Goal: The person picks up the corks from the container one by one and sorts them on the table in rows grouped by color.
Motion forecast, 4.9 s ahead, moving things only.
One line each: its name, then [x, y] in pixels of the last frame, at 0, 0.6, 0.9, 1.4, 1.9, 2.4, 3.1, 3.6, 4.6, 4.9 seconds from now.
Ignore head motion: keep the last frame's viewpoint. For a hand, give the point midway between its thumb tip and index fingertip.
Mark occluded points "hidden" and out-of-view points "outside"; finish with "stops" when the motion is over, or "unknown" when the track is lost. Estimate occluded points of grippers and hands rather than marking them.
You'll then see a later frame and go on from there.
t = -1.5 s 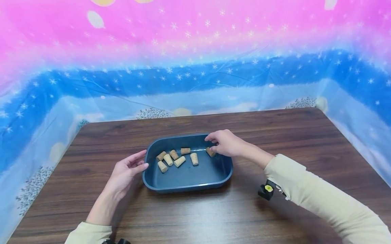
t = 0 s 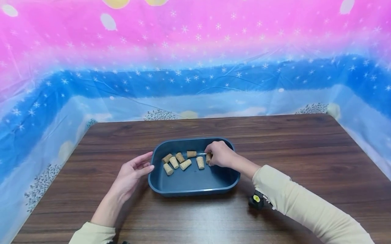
dark brown cork: [208, 158] [208, 154] [207, 152] [210, 149] [221, 142] [235, 137] [244, 146] stops
right hand: [203, 158] [202, 154] [201, 152] [204, 149] [214, 141] [228, 136] [238, 144] [238, 146] stops

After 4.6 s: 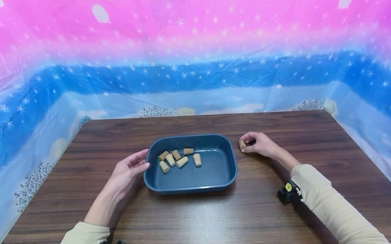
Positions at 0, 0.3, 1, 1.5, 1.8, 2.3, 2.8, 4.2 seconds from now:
dark brown cork: [188, 151] [188, 151] [188, 151] [188, 151] [188, 151] [188, 151] [188, 151] [180, 160]
right hand: [235, 145] [236, 145] [236, 143] [237, 132] [220, 132] [196, 139] [185, 148] [178, 159]

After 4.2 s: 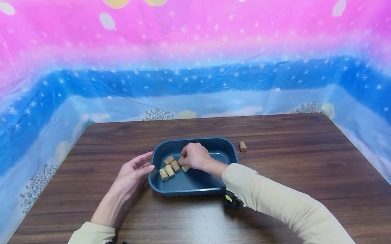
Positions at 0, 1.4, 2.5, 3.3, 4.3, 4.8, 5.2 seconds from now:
dark brown cork: [182, 161] [199, 138] [245, 136] [257, 145] stops
right hand: [180, 161] [195, 137] [239, 134] [250, 142] [248, 145] [248, 141] [245, 126]

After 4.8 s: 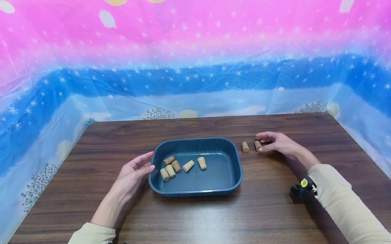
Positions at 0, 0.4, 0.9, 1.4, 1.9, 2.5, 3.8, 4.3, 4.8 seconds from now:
right hand: [251, 141] [247, 126] [222, 131] [199, 140] [182, 153] [174, 160] [176, 159] [174, 162] [179, 163]

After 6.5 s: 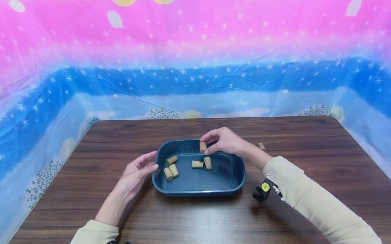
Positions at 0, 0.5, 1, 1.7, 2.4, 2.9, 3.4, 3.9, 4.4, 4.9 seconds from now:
dark brown cork: [203, 147] [220, 137] [243, 133] [269, 140] [273, 147] stops
right hand: [199, 146] [216, 136] [237, 133] [262, 139] [266, 145] [266, 146] [266, 145] [268, 129] [239, 129] [207, 139]

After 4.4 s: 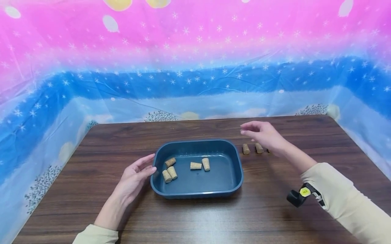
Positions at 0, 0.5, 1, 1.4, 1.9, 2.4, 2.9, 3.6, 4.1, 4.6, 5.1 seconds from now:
dark brown cork: [170, 162] [170, 162] [170, 162] [170, 162] [170, 162] [168, 164] [169, 157] [184, 146] [203, 140] [220, 137] [233, 136]
right hand: [236, 130] [204, 140] [182, 148] [172, 152] [167, 162] [166, 162] [164, 154] [181, 145] [200, 139] [216, 136] [230, 135]

